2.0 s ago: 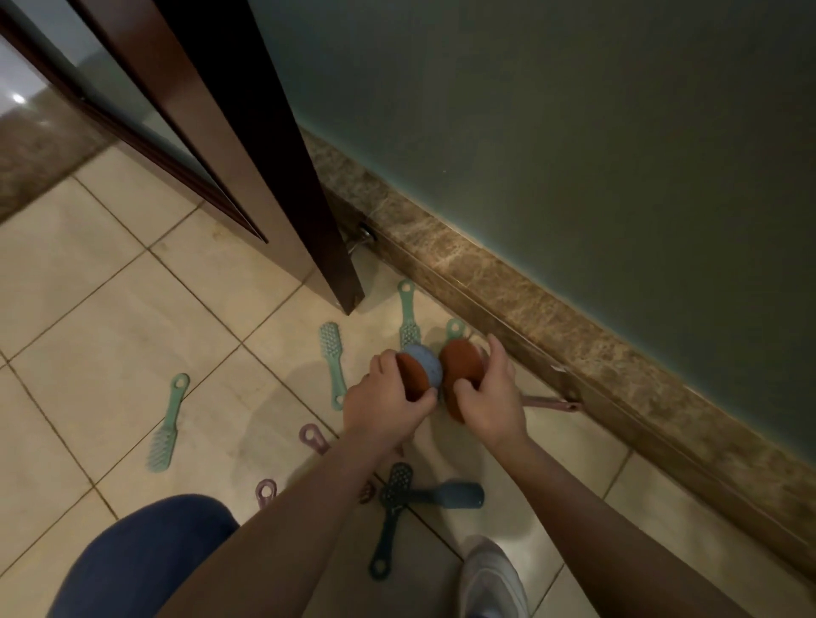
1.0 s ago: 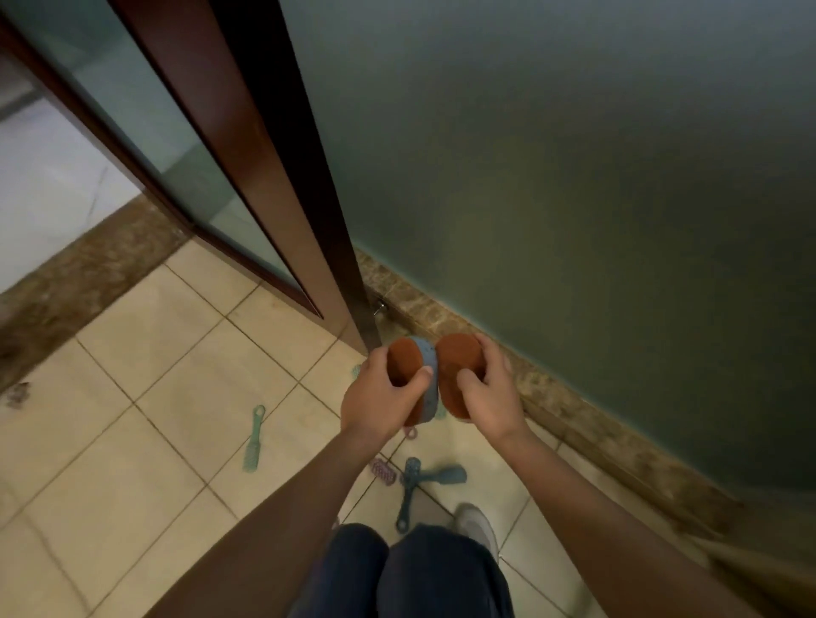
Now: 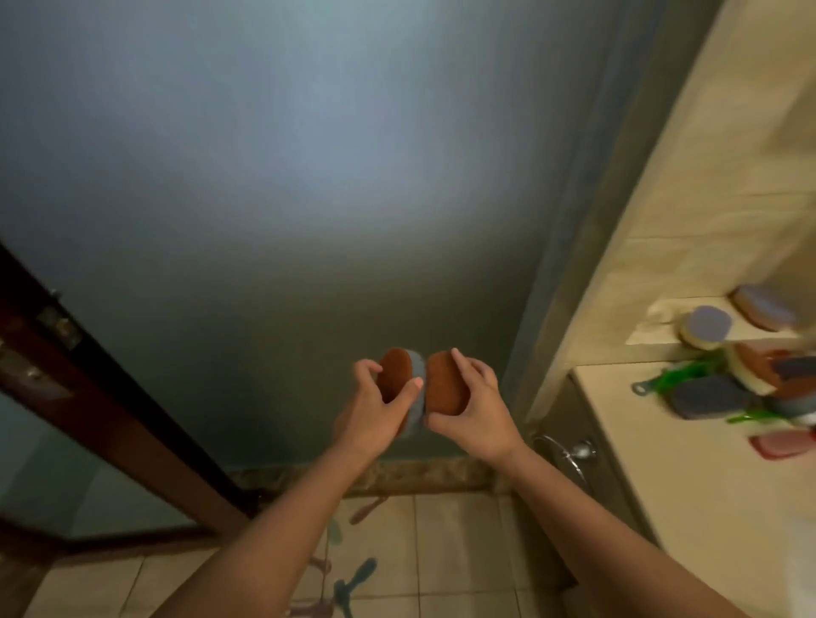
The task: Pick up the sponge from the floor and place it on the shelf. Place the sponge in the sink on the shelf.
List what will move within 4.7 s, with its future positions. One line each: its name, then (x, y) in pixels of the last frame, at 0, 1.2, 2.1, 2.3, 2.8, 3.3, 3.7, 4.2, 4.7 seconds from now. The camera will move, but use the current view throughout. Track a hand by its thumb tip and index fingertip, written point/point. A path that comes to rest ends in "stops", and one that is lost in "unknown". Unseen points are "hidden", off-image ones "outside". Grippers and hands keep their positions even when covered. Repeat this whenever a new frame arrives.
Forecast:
blue oval sponge with brown pad: (402, 385) outside hidden hidden hidden hidden hidden hidden hidden
pink oval sponge with brown pad: (446, 384) outside hidden hidden hidden hidden hidden hidden hidden
left hand: (415, 378)/(383, 373) outside unknown
right hand: (424, 417)/(454, 347) outside unknown

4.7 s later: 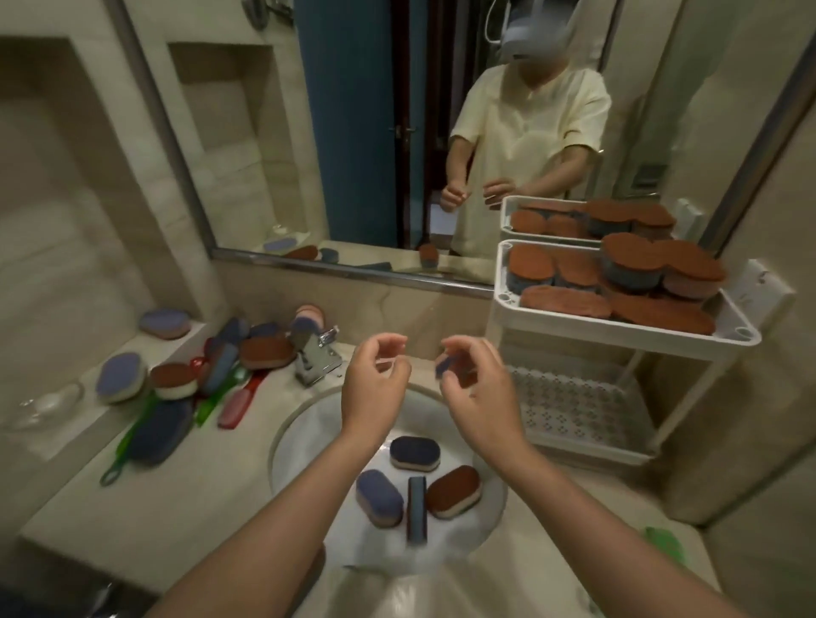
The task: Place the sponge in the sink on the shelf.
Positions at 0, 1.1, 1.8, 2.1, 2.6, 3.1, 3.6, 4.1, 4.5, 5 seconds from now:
blue oval sponge with brown pad: (310, 576) (280, 558) (357, 475) (360, 478) (356, 455) (342, 365) (351, 268) (458, 228) (526, 217) (528, 226)
blue oval sponge with brown pad: (417, 508) (417, 508) (413, 506) (414, 510) (409, 476) (397, 376) (415, 283) (517, 239) (571, 225) (573, 239)
left hand: (402, 360)/(407, 342) (306, 586)/(282, 544) (378, 503)/(350, 478) (380, 505)/(352, 481) (378, 475)/(349, 459) (370, 378)/(335, 363) (383, 285)/(351, 266) (483, 266)/(447, 217) (534, 258)/(508, 207) (536, 254)/(511, 217)
right hand: (447, 373)/(440, 344) (319, 537)/(315, 517) (391, 502)/(407, 475) (392, 514)/(418, 475) (416, 475)/(423, 448) (413, 382)/(399, 360) (393, 314)/(420, 269) (499, 262)/(528, 222) (561, 243)/(583, 211) (567, 251)/(585, 227)

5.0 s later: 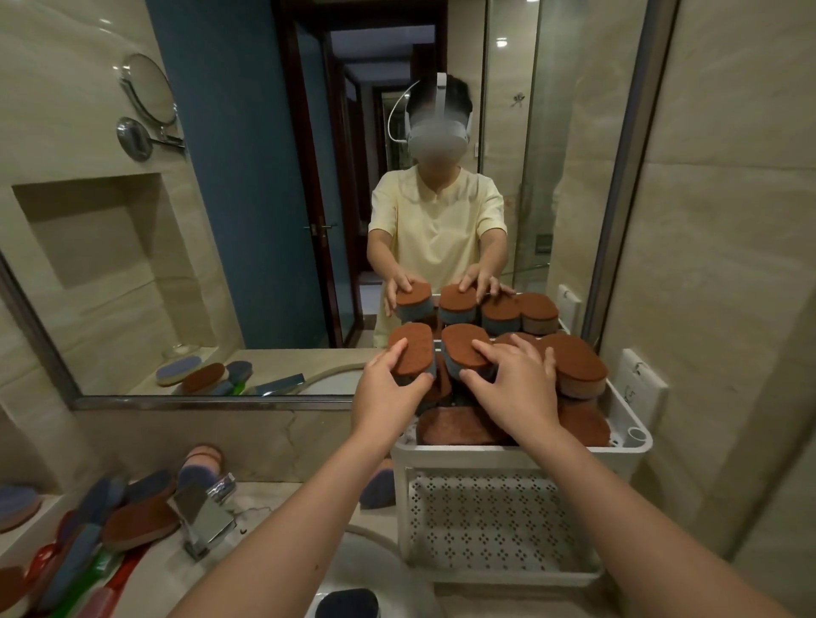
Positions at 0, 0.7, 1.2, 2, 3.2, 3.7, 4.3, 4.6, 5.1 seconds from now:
blue oval sponge with brown pad: (412, 352) (428, 359) stops
pink sponge with purple and brown faces: outside outside outside outside outside outside outside outside (313, 561)
yellow sponge with purple and brown faces: outside outside outside outside outside outside outside outside (362, 581)
left hand: (431, 372)/(402, 333) (444, 371)/(417, 336) (449, 366)/(408, 340) (310, 536)/(312, 505) outside outside outside outside (333, 566)/(283, 544)
right hand: (461, 365)/(475, 335) (466, 372)/(481, 347) (463, 370)/(475, 344) (347, 545)/(328, 520) outside outside outside (353, 607)/outside (373, 535)/(368, 545)

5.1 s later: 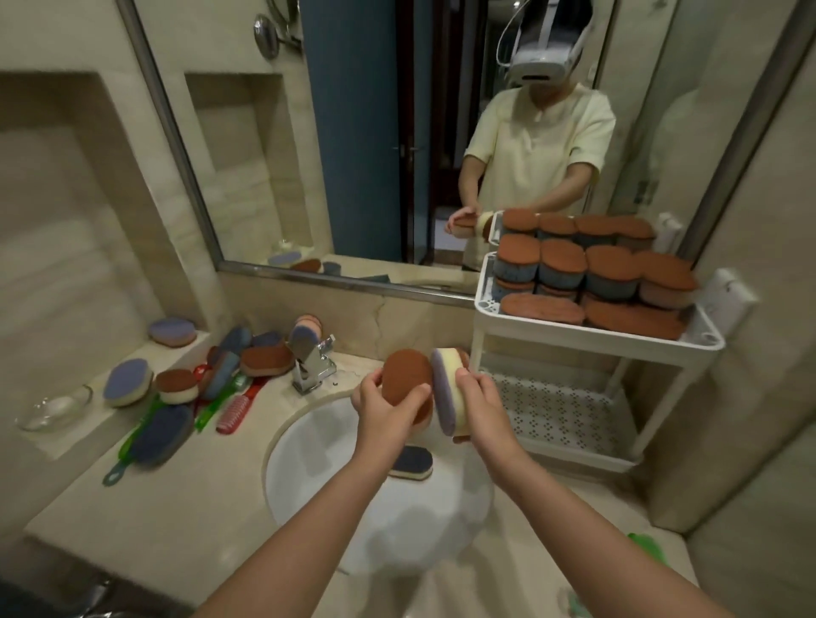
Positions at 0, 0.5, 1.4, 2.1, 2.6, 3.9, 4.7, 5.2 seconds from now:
pink sponge with purple and brown faces: (407, 385) (463, 317) (557, 281) (555, 296) stops
yellow sponge with purple and brown faces: (450, 391) (519, 317) (634, 301) (626, 308) (640, 309) stops
yellow sponge with navy and brown faces: (411, 463) (411, 463) (411, 463) (411, 463) (411, 463) (411, 463) (401, 461) (400, 432)
left hand: (425, 385)/(387, 368) (497, 319)/(445, 302) (558, 294)/(569, 252) (553, 296)/(567, 269) (522, 282)/(529, 260) (378, 438)/(376, 430) (384, 450)/(388, 447) (394, 414)/(395, 419)
right hand: (460, 367)/(454, 375) (538, 293)/(525, 300) (639, 308)/(630, 279) (631, 317)/(617, 287) (595, 299)/(590, 262) (408, 452)/(412, 426) (407, 473)/(407, 440) (411, 421)/(399, 434)

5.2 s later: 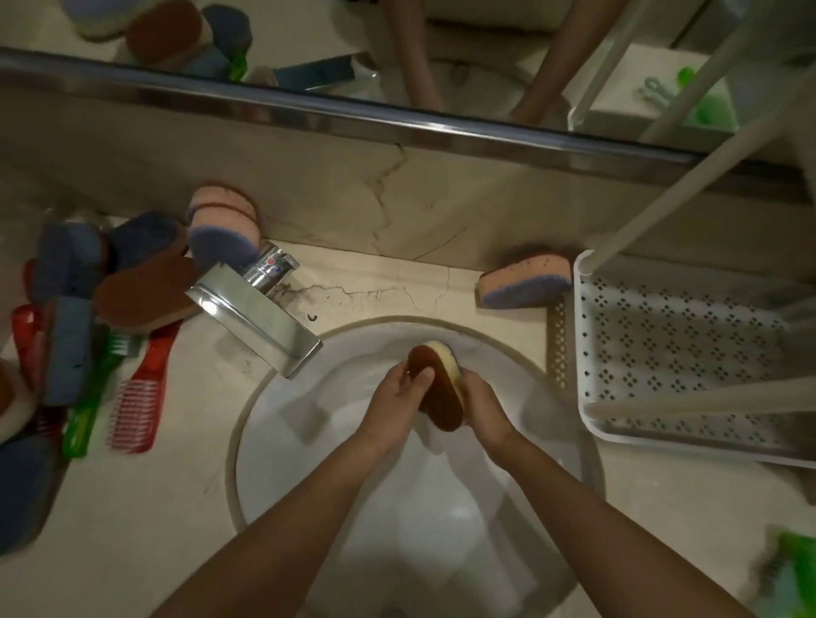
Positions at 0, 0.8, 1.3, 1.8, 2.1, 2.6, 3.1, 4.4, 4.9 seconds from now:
yellow sponge with navy and brown faces: (437, 385) (436, 327) (423, 324) (419, 353) (511, 430) hidden hidden outside hidden
pink sponge with purple and brown faces: (524, 282) (504, 288) (475, 286) (512, 369) (722, 490) hidden hidden outside hidden
left hand: (429, 369)/(424, 361) (430, 302)/(411, 300) (411, 297)/(402, 299) (397, 318)/(369, 316) (504, 385)/(415, 353) unknown
right hand: (458, 378)/(434, 385) (495, 288)/(505, 265) (469, 301)/(473, 285) (524, 376)/(495, 320) outside/(781, 350) unknown

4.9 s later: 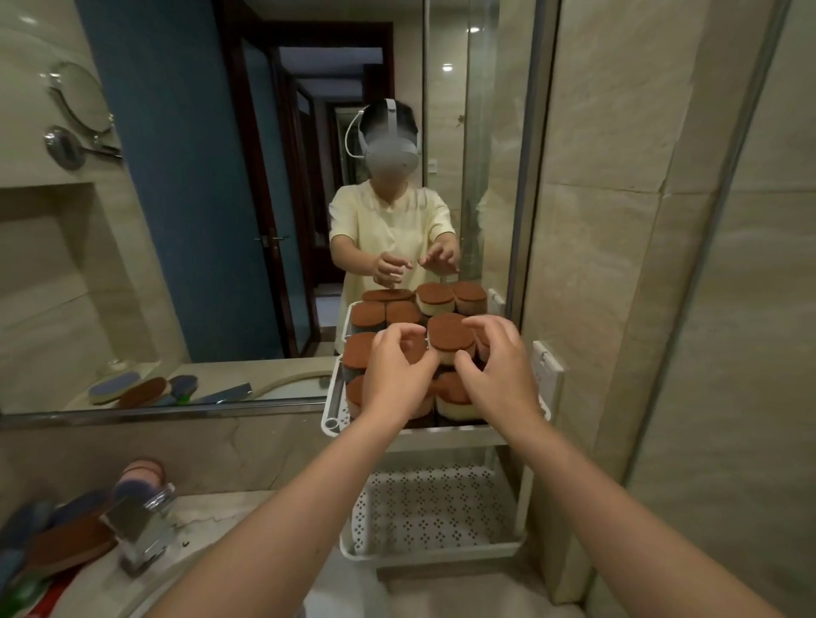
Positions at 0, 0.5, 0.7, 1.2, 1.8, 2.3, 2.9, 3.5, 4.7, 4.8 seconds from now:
pink sponge with purple and brown faces: (138, 486) (138, 486) (138, 486) (138, 486) (138, 486) (127, 499) (99, 472) (125, 413) (348, 313) (358, 310)
pink oval sponge with brown pad: (144, 468) (144, 468) (144, 468) (144, 468) (144, 468) (134, 475) (97, 461) (92, 445) (319, 341) (332, 336)
left hand: (435, 347)/(427, 329) (252, 462)/(240, 439) (149, 532)/(134, 510) outside (64, 503)/(64, 486) (104, 489)/(112, 478) (72, 479)/(92, 462) (70, 449)/(78, 420) (330, 367)/(313, 333) (343, 359)/(325, 326)
right hand: (461, 350)/(461, 322) (279, 452)/(264, 417) (184, 518)/(163, 484) (61, 563)/(58, 525) (95, 488)/(137, 450) (126, 471)/(148, 480) (75, 460)/(121, 447) (126, 417)/(138, 415) (360, 327)/(367, 306) (360, 317)/(375, 300)

